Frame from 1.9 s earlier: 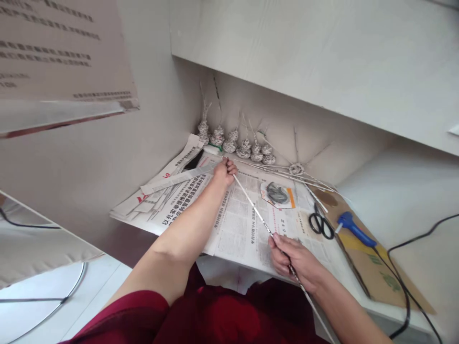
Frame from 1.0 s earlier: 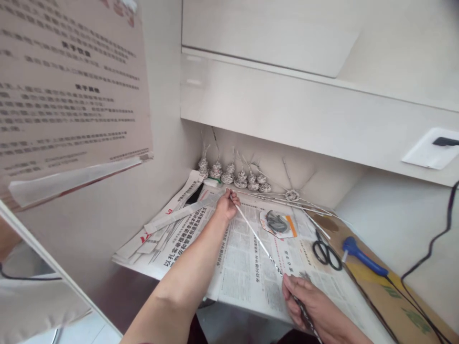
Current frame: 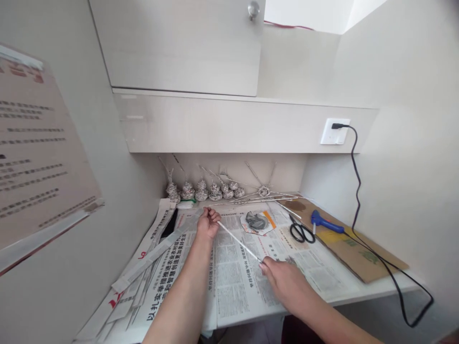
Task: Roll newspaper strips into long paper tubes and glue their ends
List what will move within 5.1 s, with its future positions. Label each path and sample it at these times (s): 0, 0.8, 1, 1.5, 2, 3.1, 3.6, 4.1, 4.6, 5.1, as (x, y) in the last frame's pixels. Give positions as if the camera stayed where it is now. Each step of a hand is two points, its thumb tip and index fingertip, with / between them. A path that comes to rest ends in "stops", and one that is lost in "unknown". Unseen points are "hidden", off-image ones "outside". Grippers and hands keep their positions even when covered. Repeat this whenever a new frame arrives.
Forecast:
long rolled newspaper tube: (261, 262) (263, 266) (268, 279) (266, 264) (263, 270) (258, 267) (258, 256) (259, 274) (264, 271) (261, 257)
left hand: (207, 207)/(209, 210) (207, 206)/(209, 209) (209, 206)/(211, 209) (207, 206)/(211, 207) (209, 206)/(213, 210) (210, 207)/(213, 211) (210, 207)/(214, 210) (212, 206)/(215, 210) (216, 207)/(219, 210) (220, 206)/(224, 210)
right hand: (261, 266)/(266, 278) (264, 265)/(265, 279) (262, 269)/(264, 286) (264, 265)/(268, 274) (258, 265)/(261, 275) (251, 256)/(255, 270) (246, 253)/(252, 259) (245, 253)/(250, 268) (244, 247)/(249, 259) (244, 242)/(247, 251)

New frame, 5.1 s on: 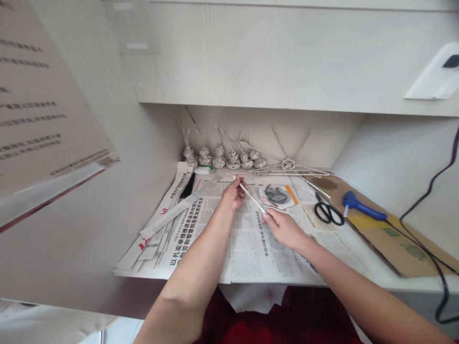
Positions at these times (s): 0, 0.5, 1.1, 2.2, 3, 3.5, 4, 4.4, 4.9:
long rolled newspaper tube: (281, 231) (288, 242) (287, 240) (287, 237) (291, 237) (290, 243) (291, 236) (291, 247) (289, 244)
left hand: (239, 175)/(243, 179) (245, 177)/(249, 179) (249, 179)/(252, 182) (248, 180)/(251, 182) (245, 178)/(249, 179) (245, 178)/(250, 178) (244, 177)/(249, 179) (241, 177)/(247, 178) (241, 176)/(245, 176)
right hand: (264, 215)/(266, 223) (271, 215)/(273, 227) (255, 195)/(256, 206) (261, 207)/(261, 214) (278, 224)/(279, 236) (275, 218)/(277, 231) (274, 220)/(278, 228) (274, 221)/(276, 232) (278, 220)/(278, 234)

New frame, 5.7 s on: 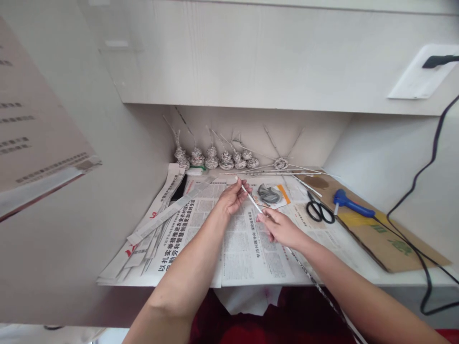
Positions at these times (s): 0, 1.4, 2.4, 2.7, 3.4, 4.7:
long rolled newspaper tube: (283, 244) (287, 238) (291, 237) (290, 239) (292, 242) (293, 245)
left hand: (240, 180)/(245, 182) (243, 184)/(246, 185) (253, 191)/(253, 189) (254, 191)/(253, 190) (256, 192)/(255, 191) (266, 202)/(266, 199)
right hand: (259, 214)/(261, 223) (255, 200)/(257, 210) (259, 199)/(258, 207) (257, 200)/(254, 209) (257, 201)/(256, 209) (264, 196)/(264, 196)

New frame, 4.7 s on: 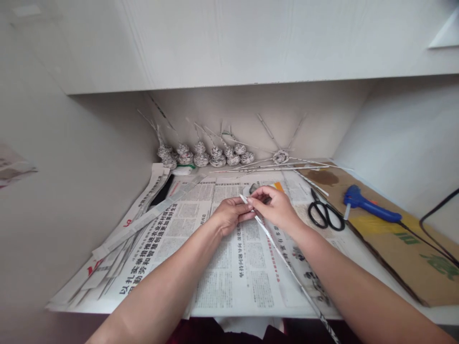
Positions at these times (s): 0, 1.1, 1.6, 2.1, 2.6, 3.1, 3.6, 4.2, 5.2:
long rolled newspaper tube: (285, 263) (286, 268) (280, 257) (276, 251) (271, 247) (273, 248) (274, 250) (275, 252) (284, 268)
blue hot glue gun: (366, 204) (366, 204) (362, 202) (321, 200) (265, 198) (264, 200) (261, 201) (261, 202) (370, 208)
left hand: (254, 206)/(254, 201) (246, 199)/(248, 196) (245, 197)/(245, 193) (244, 195)/(241, 190) (241, 193)/(240, 187) (242, 192)/(240, 185) (242, 193)/(239, 185) (242, 193)/(239, 185) (242, 195)/(240, 189)
right hand: (251, 198)/(252, 199) (283, 187)/(280, 187) (372, 214)/(368, 197) unknown

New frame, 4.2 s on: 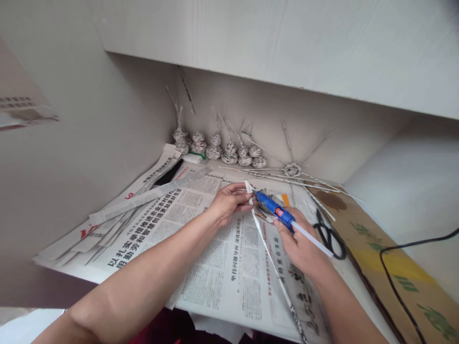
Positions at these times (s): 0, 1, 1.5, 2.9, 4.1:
long rolled newspaper tube: (274, 265) (281, 286) (280, 284) (285, 270) (282, 261)
blue hot glue gun: (277, 211) (379, 245) (378, 240) (384, 247) (384, 247)
right hand: (279, 220)/(277, 214) (379, 252)/(379, 240) (392, 255)/(387, 236) (255, 220)/(252, 230) (260, 216)/(255, 229)

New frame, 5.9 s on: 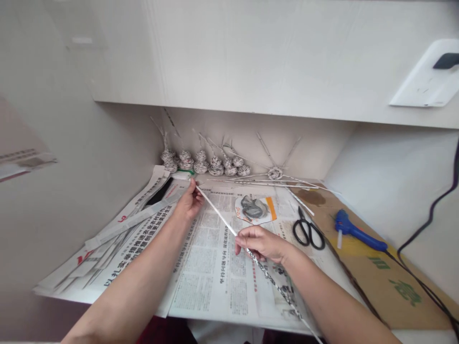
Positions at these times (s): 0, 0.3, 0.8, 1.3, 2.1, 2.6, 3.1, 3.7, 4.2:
long rolled newspaper tube: (251, 254) (260, 240) (271, 200) (270, 183) (282, 186) stops
flat newspaper strip: (132, 221) (132, 221) (132, 221) (132, 221) (132, 221) (130, 226) (156, 185) (232, 212) (230, 229)
left hand: (194, 180)/(197, 184) (196, 180)/(202, 185) (228, 199)/(228, 208) (230, 209)/(233, 209) (227, 200)/(227, 206) (181, 197)/(176, 193) (164, 182)/(154, 182) (242, 211)/(234, 203) (235, 222)/(232, 222)
right hand: (236, 239)/(237, 253) (249, 222)/(249, 235) (274, 195)/(272, 199) (262, 179)/(259, 180) (248, 211)/(245, 212) (249, 211)/(246, 213) (249, 210)/(246, 212) (248, 205)/(243, 209) (243, 209)/(244, 213)

